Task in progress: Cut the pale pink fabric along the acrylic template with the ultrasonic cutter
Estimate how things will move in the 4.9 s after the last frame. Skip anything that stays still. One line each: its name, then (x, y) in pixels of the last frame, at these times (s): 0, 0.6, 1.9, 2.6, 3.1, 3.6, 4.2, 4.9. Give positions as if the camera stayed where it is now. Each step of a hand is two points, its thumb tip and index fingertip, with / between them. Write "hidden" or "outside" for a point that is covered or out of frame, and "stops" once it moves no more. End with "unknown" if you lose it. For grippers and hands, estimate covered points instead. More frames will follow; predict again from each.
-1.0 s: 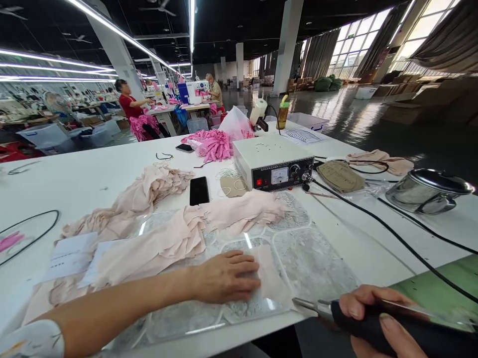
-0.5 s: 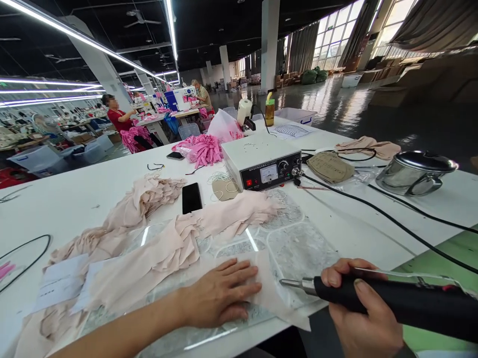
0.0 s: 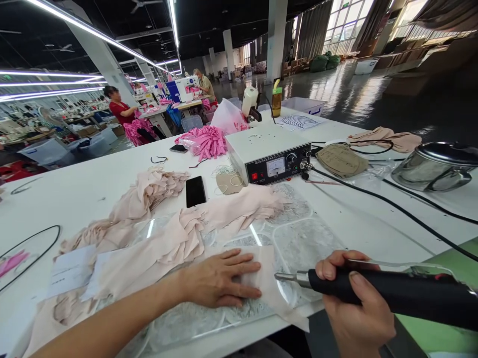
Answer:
black handheld ultrasonic cutter: (392, 292) (377, 284) hidden hidden (360, 268) (355, 263) (368, 269) (382, 276)
left hand: (244, 312)/(259, 297) (250, 284)/(264, 275) (249, 278)/(256, 276) (250, 283)/(257, 274) (251, 282)/(256, 275) (251, 282)/(257, 274) (248, 280)/(262, 271) (260, 273)/(278, 267)
right hand: (351, 274)/(361, 272) (338, 260)/(343, 259) unknown

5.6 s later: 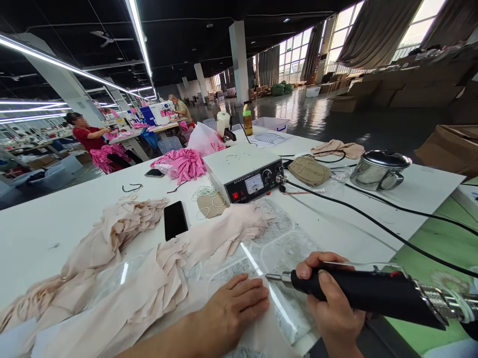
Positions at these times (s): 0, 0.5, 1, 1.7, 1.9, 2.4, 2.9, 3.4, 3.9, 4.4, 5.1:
black handheld ultrasonic cutter: (362, 291) (361, 289) (362, 289) (362, 288) (376, 298) (371, 296) (403, 312) (412, 326) (398, 319) (396, 322) (389, 315)
pale pink fabric piece: (261, 323) (263, 328) (264, 330) (265, 329) (266, 330) (265, 331) (265, 330) (266, 337) stops
left hand: (254, 320)/(274, 305) (259, 325)/(275, 310) (259, 326)/(273, 312) (261, 326)/(274, 313) (261, 327)/(274, 313) (258, 328)/(275, 313) (256, 322)/(276, 312) (259, 333)/(277, 322) (259, 336)/(272, 325) (260, 335)/(276, 317) (261, 336)/(275, 318)

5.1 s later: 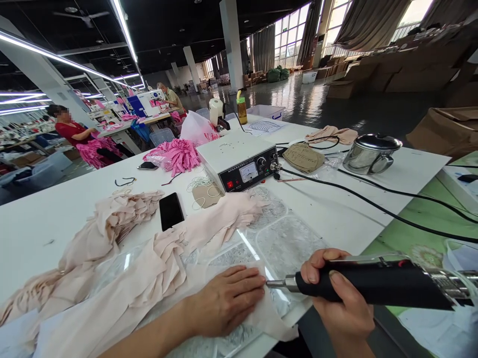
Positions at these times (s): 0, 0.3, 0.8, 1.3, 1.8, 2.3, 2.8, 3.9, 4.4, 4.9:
black handheld ultrasonic cutter: (370, 283) (372, 285) (380, 291) (384, 294) (384, 287) (366, 280) (365, 278) (376, 286) (372, 283) (403, 310)
right hand: (335, 270)/(330, 263) (335, 272)/(330, 264) (340, 277)/(332, 268) (344, 281)/(336, 271) (339, 268)/(336, 260) (325, 261)/(326, 256) (325, 260)/(325, 253) (332, 270)/(328, 265) (329, 269)/(330, 265) (356, 292)/(349, 279)

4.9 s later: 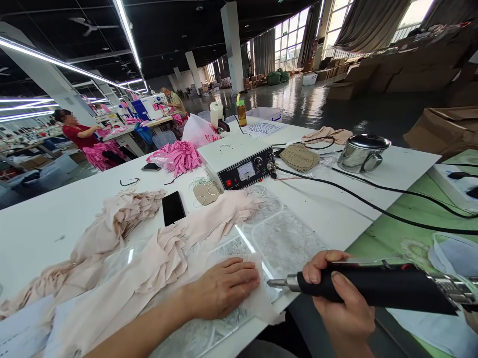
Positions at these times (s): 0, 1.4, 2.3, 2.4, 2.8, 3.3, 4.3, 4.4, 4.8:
black handheld ultrasonic cutter: (372, 284) (364, 281) (368, 281) (372, 279) (365, 266) (370, 288) stops
pale pink fabric piece: (253, 299) (250, 299) (250, 293) (249, 293) (245, 293) (245, 300) (247, 313) stops
left hand: (249, 295)/(263, 286) (263, 278)/(263, 284) (255, 274)/(257, 278) (251, 271)/(253, 273) (251, 262)/(252, 264) (249, 268)/(251, 272) (247, 287)/(252, 292) (246, 289)/(252, 294) (241, 284)/(245, 291)
right hand: (333, 271)/(328, 261) (328, 269)/(326, 260) (330, 267)/(328, 258) (331, 263)/(335, 255) (326, 253)/(329, 233) (274, 295)/(268, 292) (251, 286)/(256, 297) (250, 286)/(255, 298) (254, 285)/(258, 296)

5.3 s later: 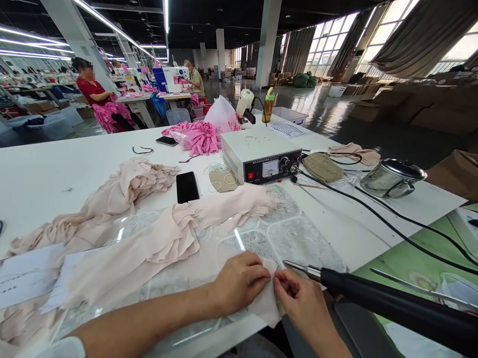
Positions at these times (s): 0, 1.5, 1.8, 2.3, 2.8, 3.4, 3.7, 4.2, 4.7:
pale pink fabric piece: (261, 300) (265, 296) (265, 296) (267, 295) (267, 294) (267, 293) (266, 288) (262, 287) (262, 288)
left hand: (266, 276)/(270, 283) (271, 277)/(276, 276) (272, 276)/(278, 275) (270, 278)/(279, 275) (269, 278)/(279, 274) (269, 276)/(279, 273) (274, 265)/(283, 267) (275, 270)/(278, 276) (277, 268)/(277, 273)
right hand: (274, 277)/(273, 288) (288, 290)/(277, 278) (290, 296)/(278, 281) stops

